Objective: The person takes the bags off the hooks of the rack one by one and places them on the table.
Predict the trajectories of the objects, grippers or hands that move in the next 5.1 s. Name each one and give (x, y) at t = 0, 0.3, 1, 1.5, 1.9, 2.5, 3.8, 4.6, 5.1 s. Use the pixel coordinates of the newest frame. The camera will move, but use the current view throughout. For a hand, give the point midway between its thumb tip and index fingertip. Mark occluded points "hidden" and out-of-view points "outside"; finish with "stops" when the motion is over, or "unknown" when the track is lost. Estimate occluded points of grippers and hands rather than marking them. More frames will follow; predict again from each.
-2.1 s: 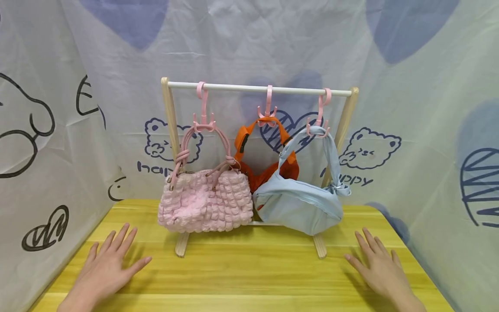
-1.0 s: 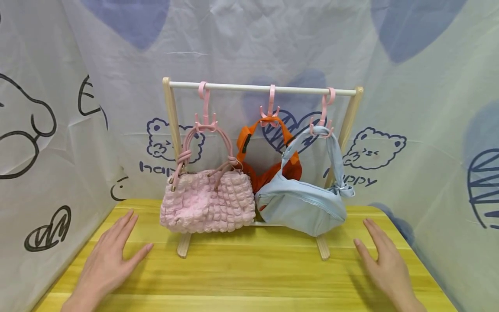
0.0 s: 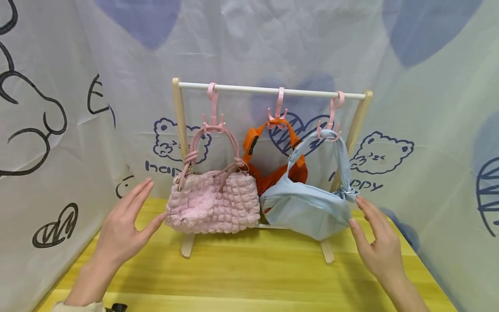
left hand: (162, 196) (166, 189) (179, 166) (187, 150) (195, 138) (199, 118) (214, 91) stops
right hand: (347, 206) (341, 203) (319, 191) (301, 177) (284, 168) (268, 152) (235, 137) (228, 131) (228, 131)

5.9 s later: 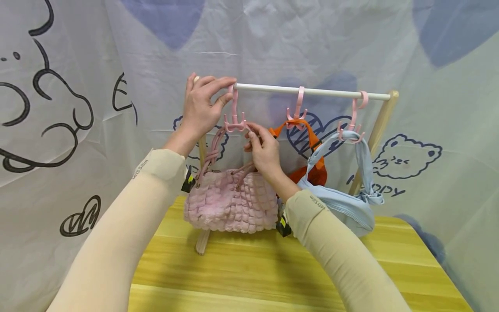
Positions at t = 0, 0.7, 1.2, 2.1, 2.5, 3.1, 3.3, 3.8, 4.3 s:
right hand: (247, 129) (246, 126) (247, 124) (247, 120) (249, 119) (246, 118) stops

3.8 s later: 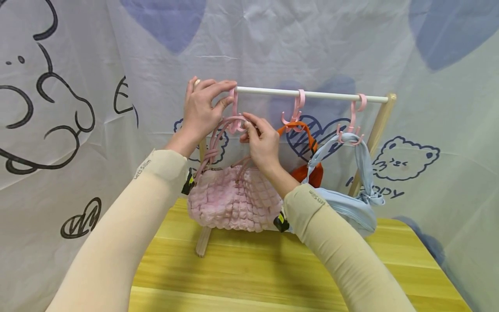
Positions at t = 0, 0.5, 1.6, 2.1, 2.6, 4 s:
pink puffy handbag: (235, 197) (237, 196) (237, 199) (244, 202) (246, 205) (252, 208)
right hand: (243, 120) (244, 120) (249, 122) (257, 121) (264, 121) (268, 128)

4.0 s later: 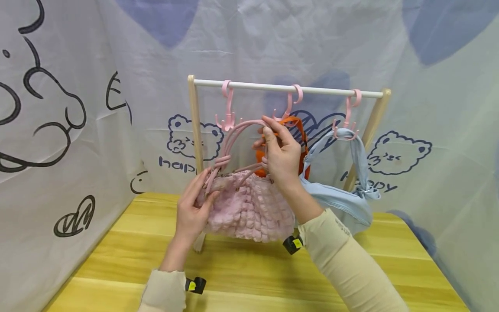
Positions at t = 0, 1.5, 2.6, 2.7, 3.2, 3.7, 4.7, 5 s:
pink puffy handbag: (246, 205) (237, 213) (230, 212) (230, 212) (229, 212) (229, 213) (211, 232) (200, 237)
left hand: (214, 181) (210, 187) (193, 182) (193, 182) (191, 181) (187, 180) (172, 186) (163, 189)
right hand: (262, 124) (261, 146) (269, 170) (270, 175) (275, 188) (274, 192) (255, 205) (243, 209)

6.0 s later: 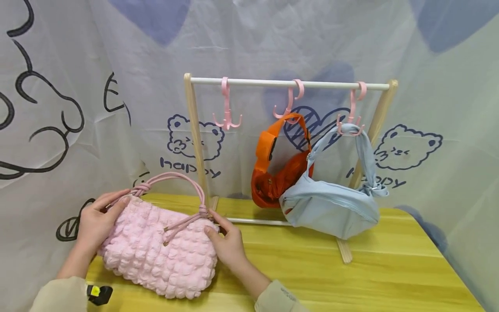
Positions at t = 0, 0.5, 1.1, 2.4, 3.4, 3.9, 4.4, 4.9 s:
pink puffy handbag: (160, 244) (150, 246) (149, 244) (154, 248) stops
left hand: (133, 192) (128, 194) (127, 199) (135, 211) (138, 208) (145, 208) (156, 205) (172, 201)
right hand: (208, 215) (201, 216) (199, 213) (200, 218) (203, 220) (208, 219) (216, 215) (227, 208)

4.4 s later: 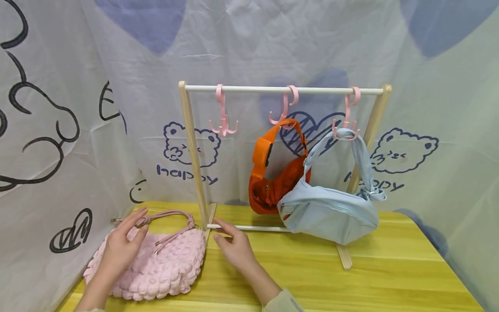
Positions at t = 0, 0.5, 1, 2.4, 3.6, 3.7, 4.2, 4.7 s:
left hand: (152, 212) (168, 208) (186, 198) (241, 153) (283, 101) (285, 98) (292, 97) (291, 97)
right hand: (213, 221) (224, 215) (245, 202) (285, 163) (295, 127) stops

